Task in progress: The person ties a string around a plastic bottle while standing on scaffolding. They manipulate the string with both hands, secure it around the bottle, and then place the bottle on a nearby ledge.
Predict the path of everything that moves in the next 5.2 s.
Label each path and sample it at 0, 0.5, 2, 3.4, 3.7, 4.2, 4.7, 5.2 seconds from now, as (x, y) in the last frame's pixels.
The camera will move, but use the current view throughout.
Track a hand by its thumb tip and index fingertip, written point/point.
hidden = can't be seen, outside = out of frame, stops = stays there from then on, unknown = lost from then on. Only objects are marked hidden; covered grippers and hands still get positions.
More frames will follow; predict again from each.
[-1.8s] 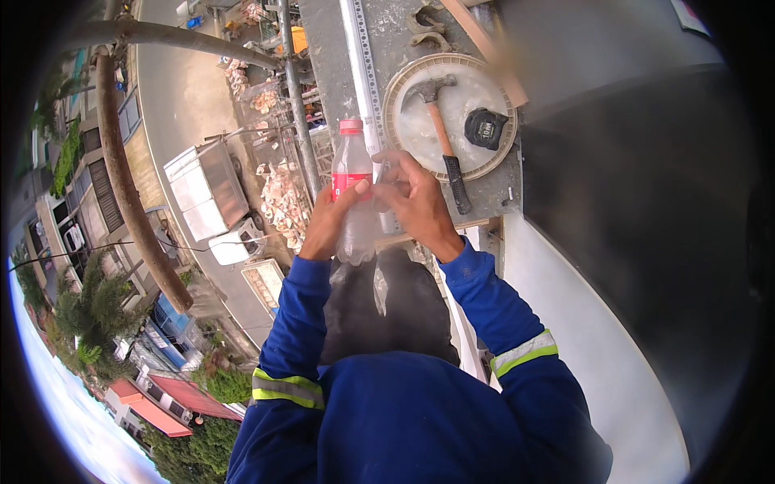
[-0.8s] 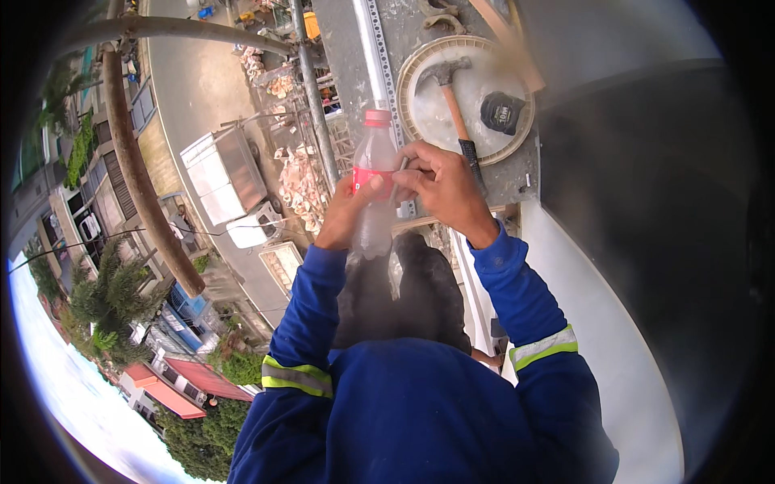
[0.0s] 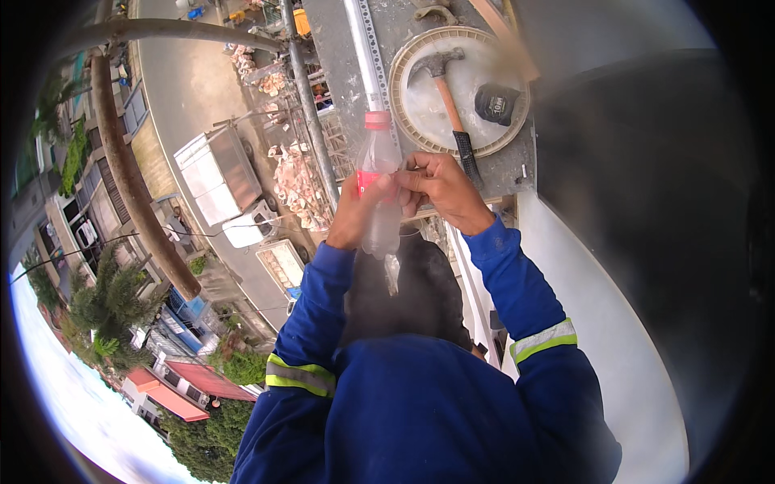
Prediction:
clear plastic bottle with red label and cap: (379, 184) (378, 183) (373, 167) (111, 285) (114, 276) (126, 277) (144, 310) (152, 309)
claw hammer with orange and black handle: (454, 116) (454, 116) (454, 116) (454, 136) (461, 127) (389, 112) (361, 95) (361, 101)
black tape measure: (495, 104) (495, 104) (500, 105) hidden (473, 123) (414, 116) (377, 98) (370, 104)
long white perforated corner bead strip: (368, 60) (368, 60) (368, 60) (368, 60) (368, 60) (368, 60) (368, 60) (349, 40)
thin metal rod: (403, 177) (404, 184) (402, 162) (142, 284) (146, 277) (154, 275) (166, 307) (173, 307)
left hand: (385, 176)/(392, 177) (381, 176)/(391, 177) (383, 170)/(395, 157) (121, 325)/(124, 244) (122, 310)/(124, 241) (132, 301)/(135, 247) (150, 331)/(155, 286) (157, 327)/(162, 289)
right hand: (395, 181)/(398, 187) (403, 162)/(401, 169) (515, 98)/(500, 88) (440, 107)/(451, 95) (444, 108)/(450, 104) (380, 86)/(387, 97) (352, 70)/(364, 68) (357, 80)/(371, 76)

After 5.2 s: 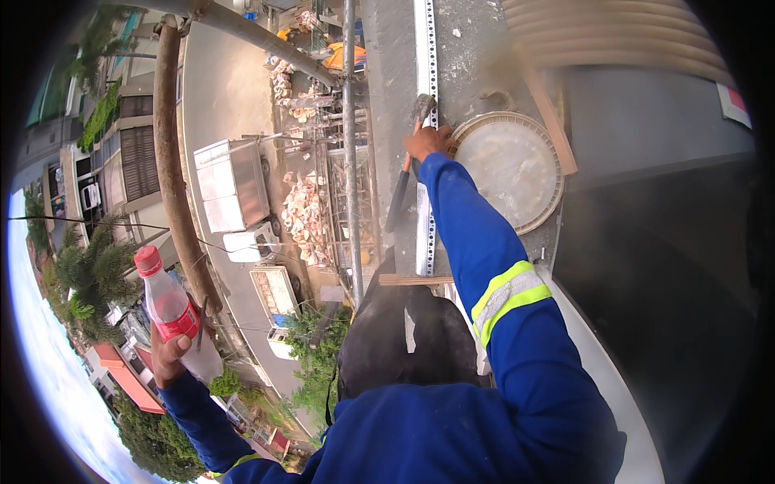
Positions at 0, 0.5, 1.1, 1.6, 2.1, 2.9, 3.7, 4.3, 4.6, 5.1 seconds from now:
clear plastic bottle with red label and cap: (177, 319) (185, 317) (181, 260) (168, 216) (188, 189) (185, 186) (183, 200) (181, 240) (183, 245) (207, 123)
claw hammer with orange and black handle: (408, 161) (414, 162) (443, 152) (531, 233) (518, 280) (577, 293) (544, 216) (528, 77) (519, 46) (516, 50)
black tape measure: (421, 168) (429, 168) (468, 161) (551, 247) (536, 291) (595, 311) (571, 228) (555, 78) (549, 43) (551, 54)
long white perforated corner bead strip: (427, 109) (427, 109) (443, 88) (519, 102) (521, 155) (591, 214) (536, 131) (496, 17) outside outside
thin metal rod: (201, 323) (210, 320) (203, 250) hidden hidden hidden hidden hidden hidden (239, 127)
left hand: (183, 341)/(188, 299) (190, 339)/(195, 298) (198, 265)/(193, 256) (180, 207)/(175, 211) (205, 191)/(187, 191) (200, 186)/(176, 186) (198, 200)/(173, 196) (195, 230)/(170, 229) (201, 237)/(175, 239) (214, 117)/(240, 116)
right hand: (412, 141)/(424, 139) (411, 142)/(424, 141) (441, 130)/(438, 135) (530, 215)/(521, 214) (521, 264)/(511, 264) (588, 278)/(578, 273) (548, 190)/(540, 188) (524, 52)/(517, 59) (510, 16)/(505, 25) (511, 23)/(505, 32)

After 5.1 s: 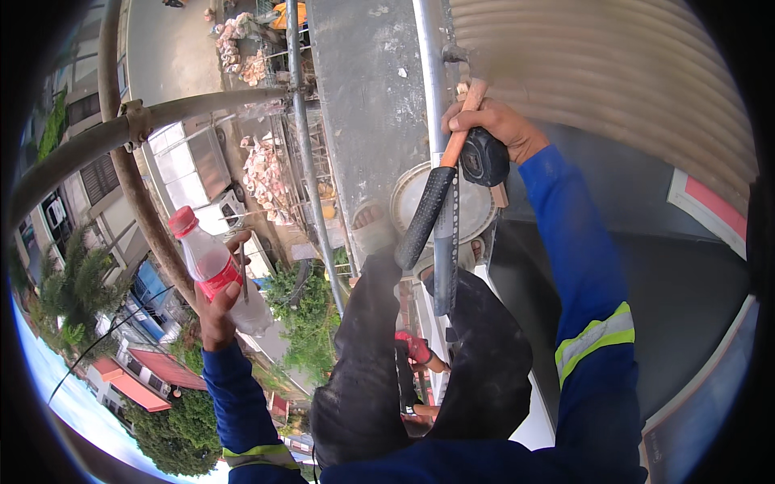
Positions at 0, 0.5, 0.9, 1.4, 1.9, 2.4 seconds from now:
clear plastic bottle with red label and cap: (219, 275) (425, 137) (408, 169) (381, 186) (209, 55) (186, 215)
claw hammer with orange and black handle: (451, 155) (454, 224) (488, 185) (472, 178) (486, 192) (503, 259)
black tape measure: (484, 159) (481, 230) (511, 187) (494, 183) (515, 199) (516, 272)
long white perforated corner bead strip: (434, 91) (421, 150) (408, 181) (386, 202) (258, 200) (180, 127)
flat wooden strip: (494, 184) (494, 184) (494, 184) (494, 184) (497, 134) (495, 226)
thin metal rod: (243, 271) (455, 128) (437, 163) (419, 184) (259, 35) (252, 228)
left hand: (234, 289)/(232, 243) (439, 124)/(442, 123) (420, 171)/(427, 154) (402, 204)/(404, 155) (218, 32)/(263, 13) (209, 275)/(230, 191)
right hand: (451, 124)/(444, 127) (453, 202)/(441, 204) (487, 156)/(479, 152) (467, 154)/(469, 158) (499, 169)/(484, 170) (518, 226)/(506, 230)

